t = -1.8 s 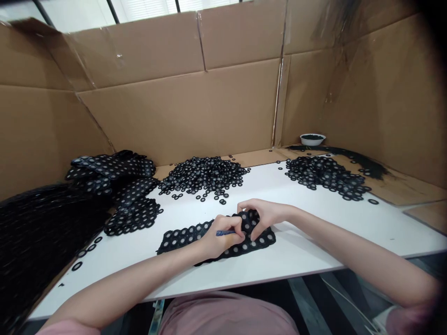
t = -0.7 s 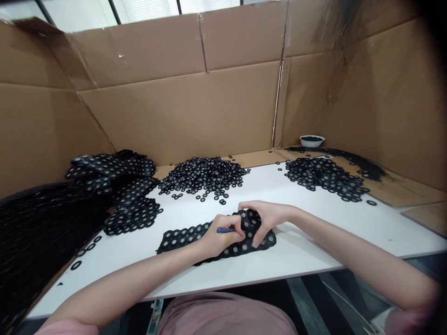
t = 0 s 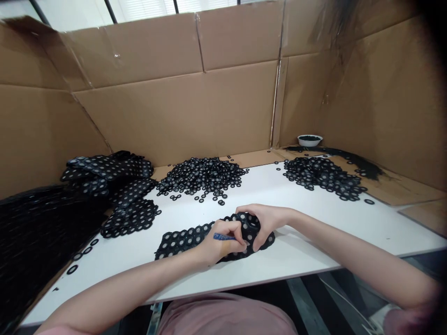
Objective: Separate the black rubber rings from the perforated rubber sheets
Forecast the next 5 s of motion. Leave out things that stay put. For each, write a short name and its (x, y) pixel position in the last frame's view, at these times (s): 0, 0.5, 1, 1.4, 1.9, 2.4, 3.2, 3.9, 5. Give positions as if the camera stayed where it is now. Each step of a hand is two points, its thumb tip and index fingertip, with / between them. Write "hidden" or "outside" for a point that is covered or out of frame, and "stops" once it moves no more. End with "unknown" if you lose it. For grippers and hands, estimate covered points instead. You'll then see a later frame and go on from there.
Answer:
blue pick tool: (225, 237) (229, 244) (231, 245) (217, 218) (211, 211) (211, 212) (215, 214) (210, 216) (218, 224)
left hand: (246, 249)/(239, 248) (248, 254)/(243, 257) (249, 256)/(246, 258) (234, 225)/(227, 220) (230, 209)/(225, 210) (227, 209)/(223, 211) (233, 213)/(229, 213) (223, 213)/(219, 215) (234, 224)/(231, 227)
right hand: (259, 253)/(242, 225) (259, 254)/(242, 227) (259, 254)/(242, 227) (253, 240)/(240, 218) (238, 220)/(235, 216) (237, 216)/(238, 217) (239, 215)/(241, 218) (237, 221)/(237, 218) (241, 233)/(239, 222)

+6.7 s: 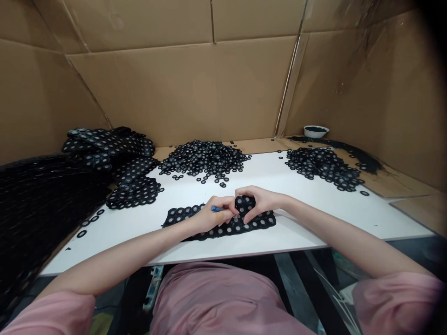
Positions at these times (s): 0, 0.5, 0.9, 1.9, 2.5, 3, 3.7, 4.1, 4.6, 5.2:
blue pick tool: (220, 209) (221, 211) (221, 207) (214, 196) (214, 202) (216, 207) (215, 202) (216, 203) (220, 206) (220, 205)
black perforated rubber sheet: (219, 221) (220, 220) (219, 212) (224, 200) stops
left hand: (232, 214)/(233, 217) (231, 217)/(234, 220) (234, 209)/(235, 214) (232, 200)/(228, 201) (234, 207)/(228, 207) (234, 210)/(230, 216) (233, 208)/(229, 210) (233, 208)/(230, 210) (237, 212)/(233, 216) (237, 213)/(234, 216)
right hand: (246, 225)/(242, 207) (245, 224)/(242, 207) (242, 215)/(242, 200) (243, 218)/(234, 193) (244, 219)/(237, 195) (243, 219)/(233, 192) stops

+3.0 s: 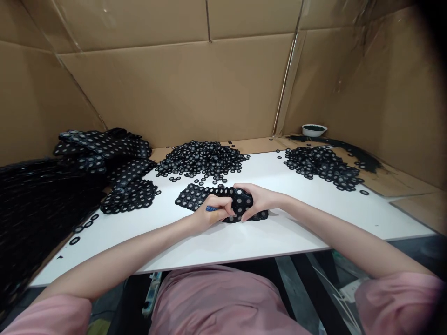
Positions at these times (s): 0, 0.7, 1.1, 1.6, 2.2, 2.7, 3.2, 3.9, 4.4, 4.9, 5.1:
blue pick tool: (214, 209) (213, 204) (214, 205) (218, 208) (218, 208) (210, 199) (217, 182) (218, 185) (222, 186) (218, 189) (220, 192)
black perforated rubber sheet: (223, 203) (222, 202) (222, 202) (222, 202) (222, 201) (231, 202) stops
left hand: (232, 212)/(229, 219) (231, 210)/(227, 212) (232, 210)/(228, 212) (236, 214)/(232, 218) (236, 216)/(233, 218) (229, 206)/(225, 205) (232, 186)/(230, 187) (231, 187)/(230, 190) (232, 189)/(232, 193) stops
right hand: (243, 222)/(231, 194) (242, 221)/(233, 195) (243, 221)/(233, 196) (242, 220)/(232, 195) (242, 221)/(232, 194) (255, 218)/(242, 196) (240, 194)/(241, 193) (239, 194)/(238, 191) (240, 193)/(239, 191) (239, 200)/(243, 195) (239, 200)/(242, 195)

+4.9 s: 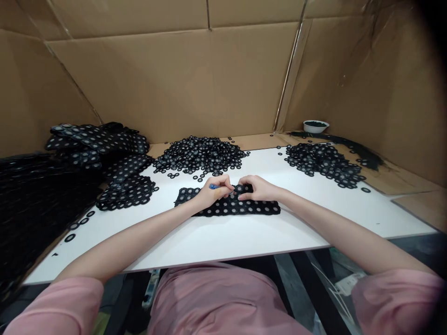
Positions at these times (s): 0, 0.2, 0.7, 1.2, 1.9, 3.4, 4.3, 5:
blue pick tool: (217, 187) (219, 190) (220, 190) (215, 193) (218, 198) (216, 203) (211, 190) (221, 184)
black perforated rubber sheet: (228, 202) (228, 202) (228, 203) (228, 203) (227, 203) (231, 200) (239, 202) (239, 203)
left hand: (231, 190)/(230, 192) (231, 191)/(231, 194) (231, 195)/(232, 199) (230, 197)/(229, 197) (232, 201)/(232, 206) (232, 207)/(232, 210) (230, 195)/(227, 194) (233, 186)/(232, 187)
right hand: (238, 198)/(242, 193) (238, 198)/(241, 193) (239, 199)/(240, 192) (240, 207)/(239, 193) (242, 208)/(238, 193) (243, 216)/(234, 192) (250, 201)/(244, 189) (244, 188)/(244, 190)

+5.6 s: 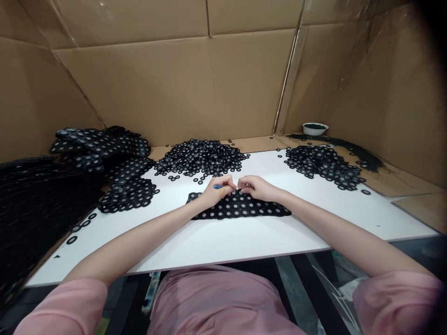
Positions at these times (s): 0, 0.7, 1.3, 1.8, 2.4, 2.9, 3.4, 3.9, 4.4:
blue pick tool: (221, 186) (222, 188) (220, 191) (222, 190) (223, 192) (218, 196) (221, 200) (222, 200) (220, 203)
left hand: (232, 188)/(233, 191) (234, 191)/(234, 194) (233, 193)/(233, 195) (232, 195)/(234, 199) (235, 196)/(235, 199) (234, 201)/(233, 202) (234, 204)/(234, 208) (236, 206)/(236, 209) (237, 209)/(236, 212)
right hand: (245, 190)/(244, 192) (243, 192)/(242, 193) (241, 200)/(240, 194) (241, 200)/(239, 195) (242, 206)/(240, 195) (244, 210)/(242, 195) (244, 212)/(243, 197) (247, 218)/(243, 196) (248, 219)/(234, 193)

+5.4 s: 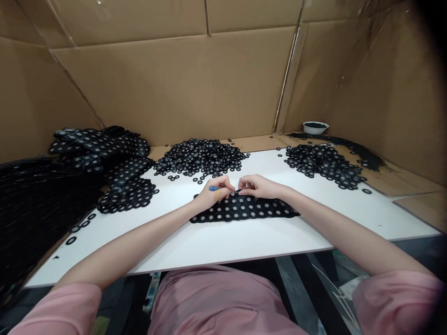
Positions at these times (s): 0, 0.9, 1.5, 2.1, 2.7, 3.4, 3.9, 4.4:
blue pick tool: (216, 189) (220, 191) (220, 191) (219, 193) (221, 195) (219, 200) (218, 199) (221, 203)
left hand: (232, 189)/(230, 191) (231, 193)/(232, 197) (233, 194)/(233, 197) (232, 198)/(232, 199) (234, 201)/(234, 204) (235, 205)/(233, 206) (235, 205)/(233, 206) (236, 209)/(236, 211)
right hand: (240, 192)/(242, 192) (243, 193)/(245, 193) (242, 194)/(243, 195) (241, 202)/(241, 198) (243, 203)/(241, 199) (245, 214)/(239, 198) stops

